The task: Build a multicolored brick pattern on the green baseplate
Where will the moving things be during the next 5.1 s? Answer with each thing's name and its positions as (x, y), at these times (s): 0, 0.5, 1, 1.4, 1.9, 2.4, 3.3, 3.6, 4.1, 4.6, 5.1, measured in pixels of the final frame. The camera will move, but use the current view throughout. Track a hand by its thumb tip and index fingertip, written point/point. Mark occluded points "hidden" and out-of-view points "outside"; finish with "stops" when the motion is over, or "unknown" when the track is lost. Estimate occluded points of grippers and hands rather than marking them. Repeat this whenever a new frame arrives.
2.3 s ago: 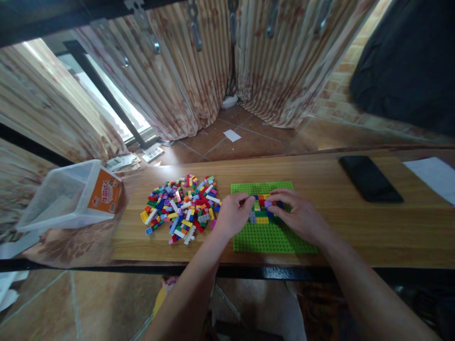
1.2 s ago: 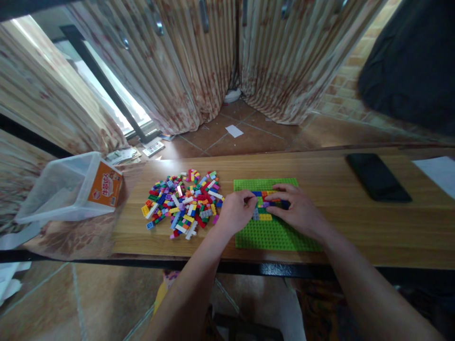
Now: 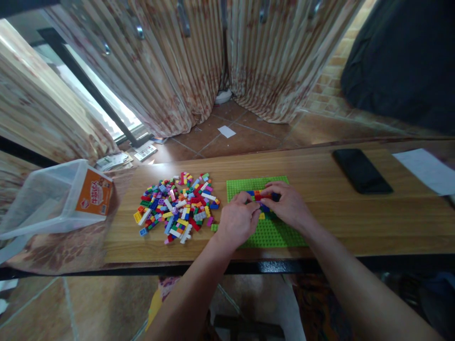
left hand: (260, 210)/(260, 210) (260, 211)/(260, 210) (242, 196)/(246, 189) (244, 199)/(248, 192) (246, 193)/(243, 180) (235, 186)/(238, 175) (236, 184)/(243, 172) (236, 184)/(243, 173) (248, 222)/(248, 182) stops
right hand: (262, 199)/(260, 197) (261, 200)/(259, 197) (279, 184)/(275, 183) (274, 192)/(274, 187) (284, 178)/(279, 176) (295, 179)/(274, 170) (285, 181)/(272, 171) (285, 179)/(272, 171) (262, 221)/(260, 188) (273, 219)/(271, 189) (273, 218)/(271, 189)

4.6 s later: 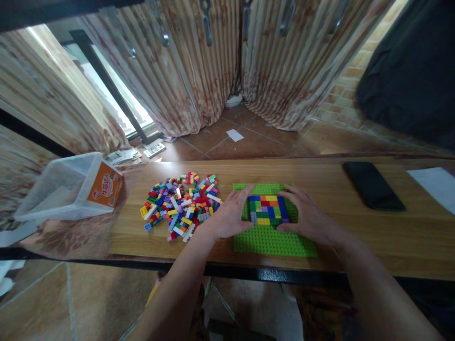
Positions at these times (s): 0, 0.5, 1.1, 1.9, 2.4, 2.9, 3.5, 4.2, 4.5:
left hand: (251, 225)/(256, 185) (250, 224)/(256, 187) (252, 223)/(256, 188) (246, 217)/(255, 187) (244, 208)/(254, 186) stops
right hand: (276, 226)/(277, 195) (277, 225)/(276, 196) (283, 221)/(278, 196) (283, 222)/(277, 196) (283, 221)/(277, 196) (283, 219)/(277, 196) (283, 219)/(277, 197) (281, 202)/(277, 198) (280, 198)/(277, 198)

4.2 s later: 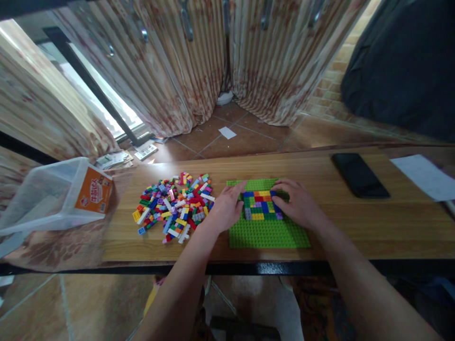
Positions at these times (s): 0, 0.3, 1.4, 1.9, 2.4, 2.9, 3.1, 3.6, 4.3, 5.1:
green baseplate with brick pattern: (264, 211) (264, 211) (264, 211) (264, 211) (264, 211) (264, 211) (264, 211) (264, 211) (268, 187) (267, 192)
right hand: (274, 197)/(270, 193) (273, 193)/(271, 193) (281, 183)/(277, 188) (289, 179)/(283, 184) (285, 188)/(286, 182) (289, 186)/(290, 186) (289, 186)/(288, 186) (283, 187)/(283, 184) (289, 185)/(283, 179) (287, 187)/(280, 182)

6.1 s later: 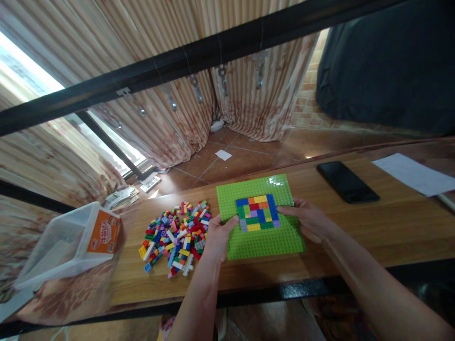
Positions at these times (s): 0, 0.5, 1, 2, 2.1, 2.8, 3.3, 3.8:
green baseplate with brick pattern: (259, 216) (261, 219) (263, 228) (261, 231) stops
left hand: (242, 218)/(239, 212) (244, 218)/(242, 217) (238, 227)/(227, 233) (242, 230)/(250, 224) (242, 229)/(250, 224) (242, 229)/(248, 222) (242, 232)/(249, 221) (245, 230)/(247, 224)
right hand: (274, 211)/(271, 206) (274, 212)/(272, 210) (278, 216)/(287, 216) (255, 223)/(250, 224) (254, 223)/(250, 224) (255, 222)/(251, 222) (258, 223)/(248, 220) (255, 226)/(247, 223)

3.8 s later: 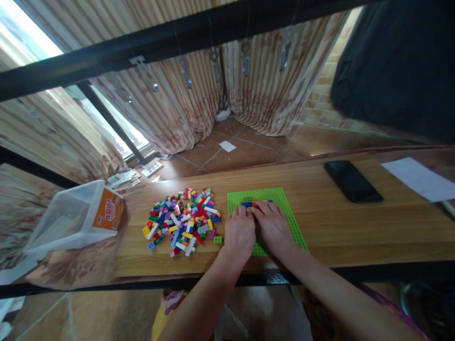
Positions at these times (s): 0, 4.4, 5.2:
left hand: (247, 219)/(249, 213) (243, 192)/(249, 191) (267, 249)/(266, 253)
right hand: (257, 216)/(250, 213) (267, 291)/(276, 314) (269, 258)/(261, 251)

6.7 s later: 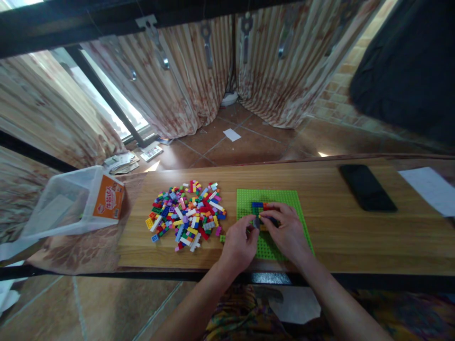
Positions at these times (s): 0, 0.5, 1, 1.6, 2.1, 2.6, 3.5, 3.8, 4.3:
left hand: (256, 231)/(257, 218) (256, 231)/(258, 219) (257, 232)/(261, 219) (258, 234)/(261, 224) (252, 235)/(260, 222) (262, 233)/(259, 214) (247, 264)/(255, 247) (232, 253)/(239, 242) (227, 241)/(233, 235)
right hand: (263, 215)/(260, 216) (264, 215)/(260, 216) (266, 212)/(265, 214) (263, 212)/(263, 214) (263, 210)/(262, 212) (307, 224)/(303, 224) stops

